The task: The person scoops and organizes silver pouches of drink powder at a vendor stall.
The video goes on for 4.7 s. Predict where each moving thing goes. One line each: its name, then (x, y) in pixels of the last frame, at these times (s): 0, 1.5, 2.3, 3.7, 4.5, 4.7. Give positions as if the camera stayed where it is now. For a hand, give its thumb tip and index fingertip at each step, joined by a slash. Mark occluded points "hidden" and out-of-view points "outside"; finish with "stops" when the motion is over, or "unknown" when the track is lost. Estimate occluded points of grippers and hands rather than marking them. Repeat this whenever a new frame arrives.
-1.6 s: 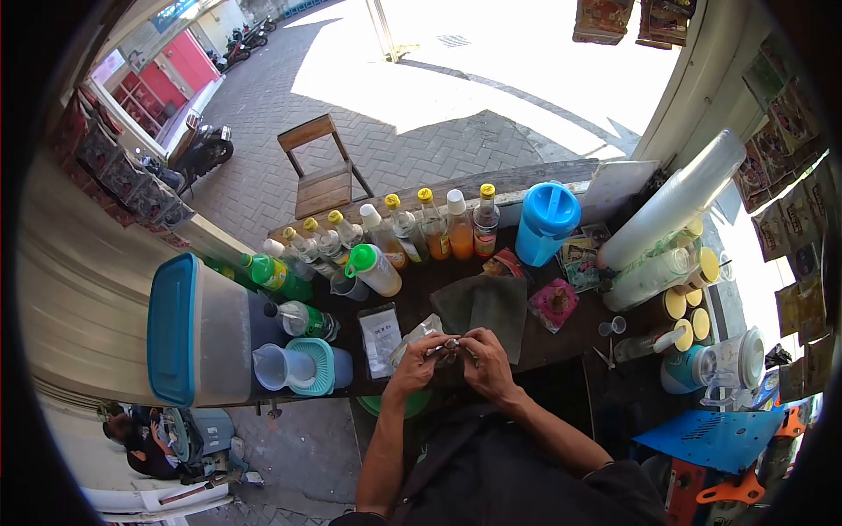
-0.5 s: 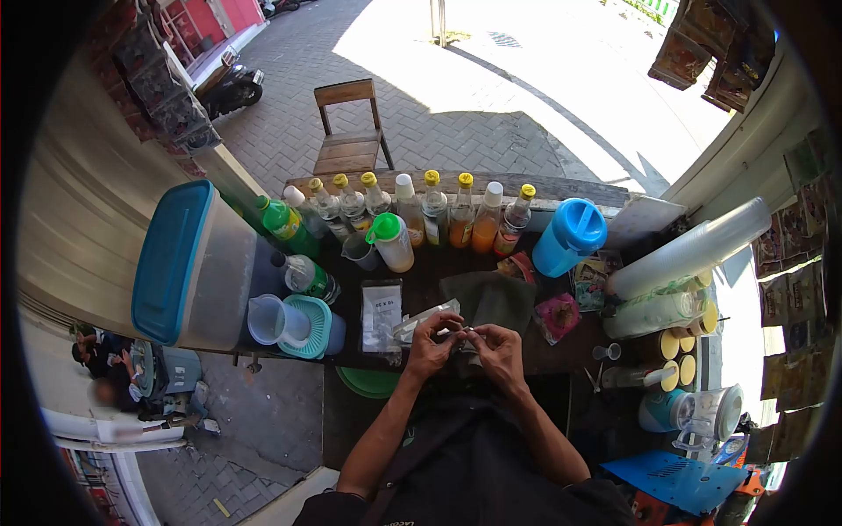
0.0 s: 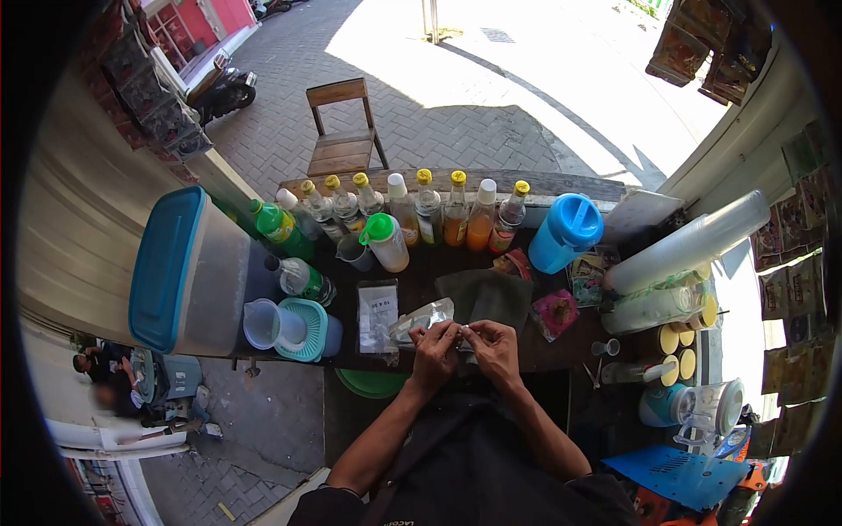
silver foil pouch: (424, 320) (446, 348) (449, 360) (449, 385) (461, 389) (460, 388)
left hand: (454, 339)/(460, 328) (459, 368)/(466, 360) (444, 354)/(448, 358) (433, 345)/(438, 343) (425, 355)/(429, 355) (430, 364)/(429, 361)
right hand: (464, 330)/(465, 332) (489, 333)/(469, 343) (454, 389)/(450, 382) (437, 365)/(424, 357) (450, 364)/(442, 346) (445, 383)/(441, 359)

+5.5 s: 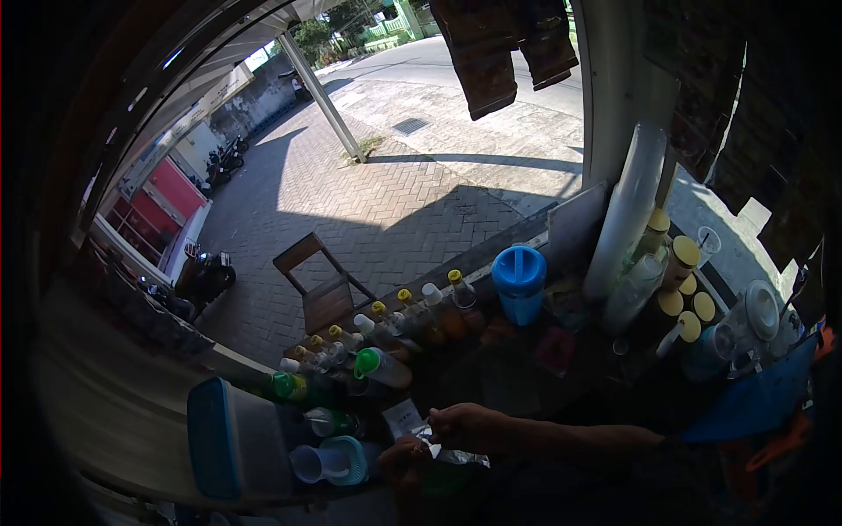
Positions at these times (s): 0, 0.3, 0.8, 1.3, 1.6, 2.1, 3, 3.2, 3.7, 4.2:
silver foil pouch: (457, 456) (463, 461) (473, 457) (471, 455) (456, 449) (431, 439) (413, 445) (405, 447) (446, 481) outside
left hand: (422, 449)/(424, 448) (436, 450)/(436, 453) (437, 449)/(440, 448) (431, 445)/(437, 444) (434, 442)/(436, 443) (406, 441)/(416, 445) (440, 460)/(437, 454) (434, 452)/(428, 449) (424, 457)/(421, 448) outside
right hand: (430, 410)/(425, 430) (423, 436)/(422, 450) (431, 434)/(438, 446) (436, 426)/(437, 432) (440, 462)/(432, 443) (443, 461)/(434, 458) (429, 447)/(434, 450) (434, 455)/(422, 447) (418, 466)/(395, 447) outside/(330, 513)

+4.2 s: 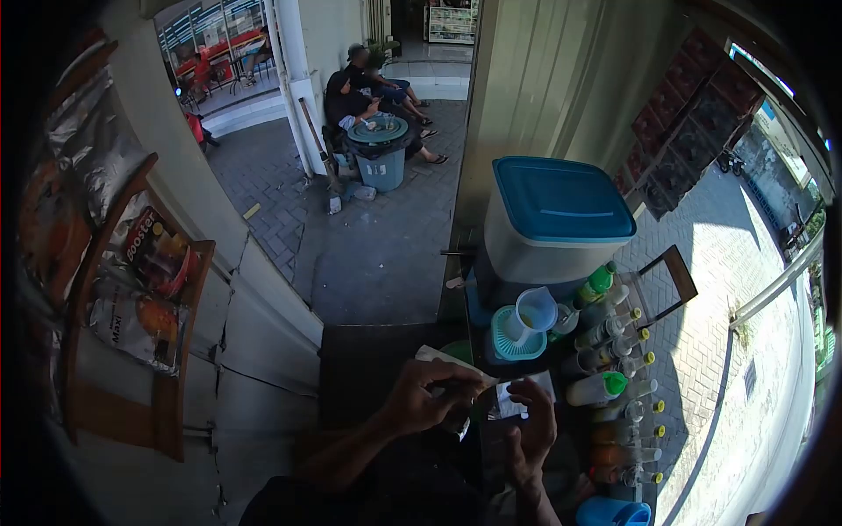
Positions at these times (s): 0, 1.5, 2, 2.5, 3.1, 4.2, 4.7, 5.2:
silver foil pouch: (447, 375) (570, 454) (568, 458) (568, 459) (566, 457) (568, 459) (571, 453) (577, 444)
left hand: (477, 389)/(482, 378) (567, 470)/(572, 471) (566, 471)/(574, 471) (566, 474)/(571, 473) (565, 469)/(567, 468) (563, 473)/(571, 466) (567, 466)/(576, 462) (571, 443)/(571, 442)
right hand: (507, 425)/(526, 384) (570, 481)/(572, 478) (565, 483)/(571, 482) (567, 485)/(573, 484) (566, 483)/(565, 486) (559, 483)/(568, 474) (559, 479)/(566, 477) (552, 470)/(556, 470)

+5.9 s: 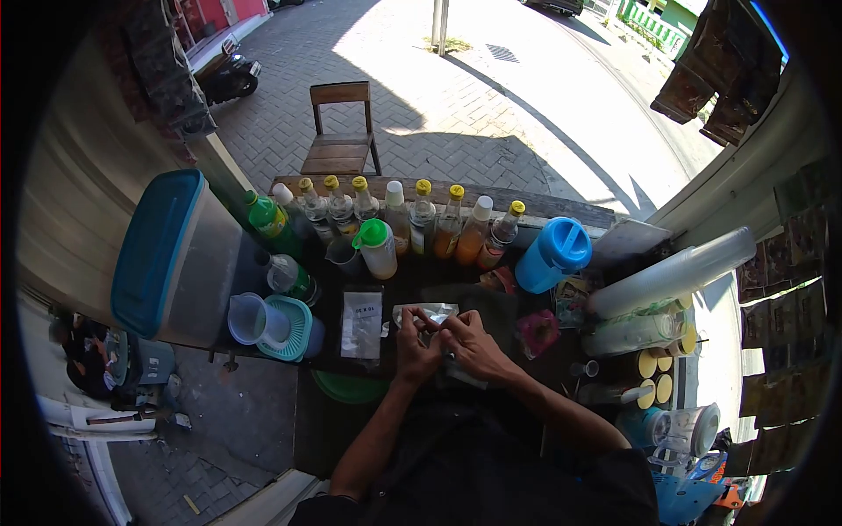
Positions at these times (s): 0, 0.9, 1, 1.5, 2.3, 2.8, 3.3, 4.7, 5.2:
thin rubber band: hidden hidden hidden hidden hidden hidden hidden (483, 308) (473, 333)
left hand: (439, 328)/(426, 316) (442, 327)/(421, 321) (444, 332)/(426, 324) (436, 314)/(441, 303) (424, 302)/(426, 301) (433, 328)/(426, 309) (429, 322)/(425, 308) (441, 331)/(441, 325) (455, 332)/(449, 325)
right hand: (444, 333)/(440, 331) (453, 331)/(450, 333) (449, 326)/(448, 330) (447, 342)/(442, 325) (432, 343)/(430, 343) (450, 315)/(435, 317) (444, 342)/(437, 327) (483, 299)/(486, 298) (478, 324)/(474, 318)

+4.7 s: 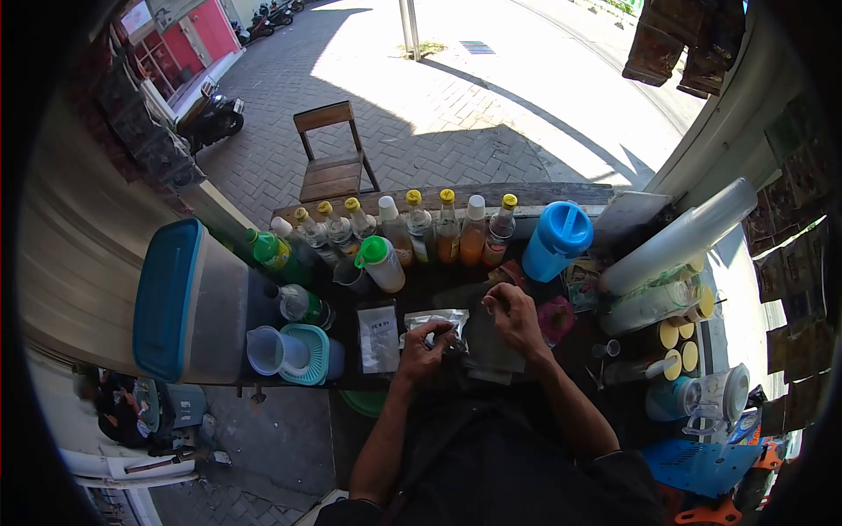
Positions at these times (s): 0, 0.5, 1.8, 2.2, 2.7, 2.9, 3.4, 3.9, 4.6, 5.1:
silver foil pouch: (438, 325) (441, 316) (461, 330) (447, 341) (448, 332) (446, 332) (446, 332) (445, 330) (444, 332) (442, 340)
thin rubber band: (489, 306) (485, 332) hidden hidden hidden hidden hidden hidden hidden (433, 352)
left hand: (453, 335)/(452, 329) (467, 334)/(460, 327) (434, 356)/(444, 367) (423, 371)/(425, 381) (416, 363)/(418, 374) (416, 362)/(413, 374) (422, 366)/(412, 373) (411, 371)/(407, 374) (399, 365)/(393, 371) (412, 369)/(411, 370)
right hand: (488, 297)/(492, 296) (488, 322)/(484, 317) (445, 378)/(451, 374) (464, 386)/(455, 379) (437, 363)/(432, 356) (428, 365)/(426, 359) (427, 365)/(422, 361) (425, 360)/(423, 361) (417, 364)/(415, 360) (455, 332)/(452, 342)

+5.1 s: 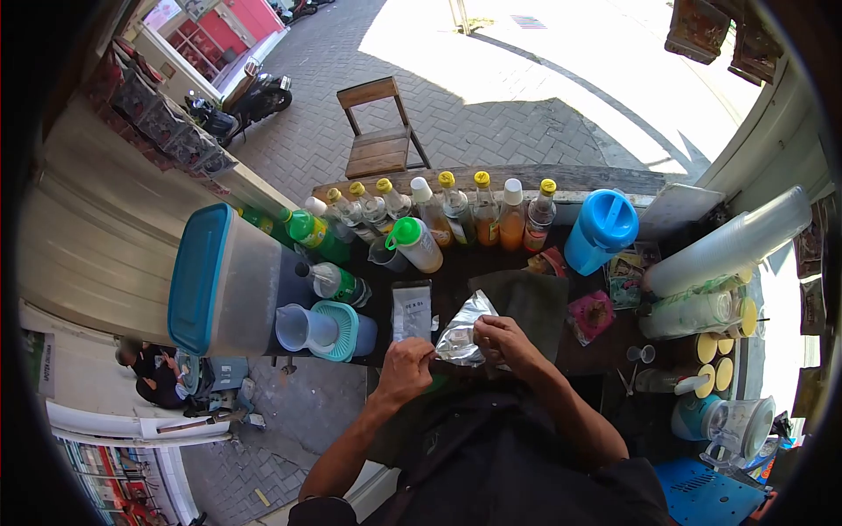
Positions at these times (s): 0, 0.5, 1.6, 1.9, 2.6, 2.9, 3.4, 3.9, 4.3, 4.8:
silver foil pouch: (466, 330) (517, 481) (690, 396) (500, 223) (399, 175) (611, 447) (399, 427) (541, 271) (458, 333) (452, 326)
thin rubber band: (454, 342) (516, 440) (563, 370) (578, 343) (564, 356) hidden hidden hidden (458, 306) (449, 308)
left hand: (431, 357)/(430, 357) (419, 480)/(442, 493) (546, 220)/(561, 205) (490, 305)/(526, 291) (521, 329)/(520, 314) (544, 290)/(544, 293) (563, 296)/(575, 290) (554, 333)/(539, 309) (449, 310)/(450, 309) (438, 314)/(441, 312)
right hand: (477, 324)/(474, 334) (558, 330)/(564, 344) (431, 286)/(437, 283) (557, 375)/(585, 373) (571, 368)/(590, 352) (607, 243)/(625, 247) (574, 238)/(593, 222) (496, 334)/(512, 308) (470, 309)/(471, 295) (456, 314)/(479, 265)

